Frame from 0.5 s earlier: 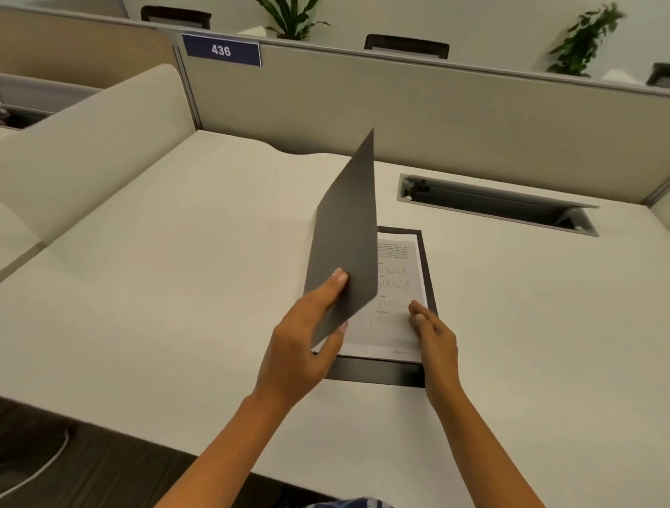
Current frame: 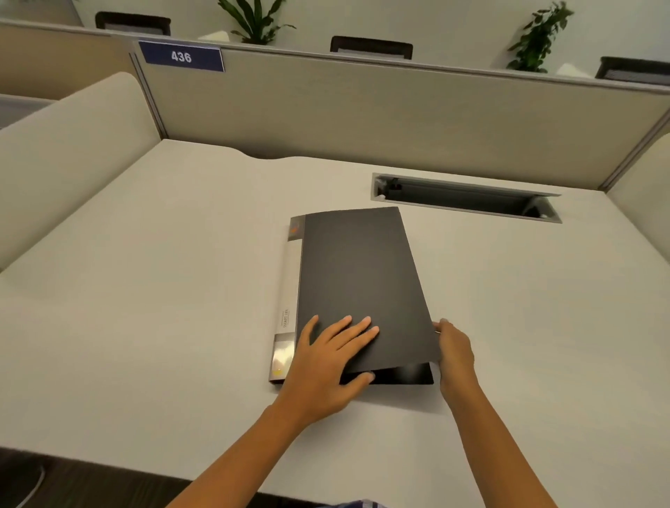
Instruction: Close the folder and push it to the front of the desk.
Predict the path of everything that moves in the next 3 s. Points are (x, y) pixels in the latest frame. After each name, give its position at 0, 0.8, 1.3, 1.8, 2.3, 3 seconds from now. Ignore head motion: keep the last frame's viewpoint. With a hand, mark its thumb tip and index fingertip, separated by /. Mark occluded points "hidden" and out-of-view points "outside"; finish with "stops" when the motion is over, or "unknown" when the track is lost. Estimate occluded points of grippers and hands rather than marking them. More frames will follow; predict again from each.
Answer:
dark gray folder: (354, 293) (351, 300) (351, 295) (343, 265) (326, 176) (328, 187)
left hand: (375, 369)/(376, 324) (355, 357)/(345, 318) (350, 346)/(334, 303) (271, 296)/(267, 289) (263, 198)/(264, 196) (277, 191)/(284, 198)
right hand: (441, 328)/(424, 329) (421, 333)/(429, 350) (416, 330)/(414, 323) (411, 313)/(413, 297) (379, 216)/(384, 208) (369, 214)/(370, 213)

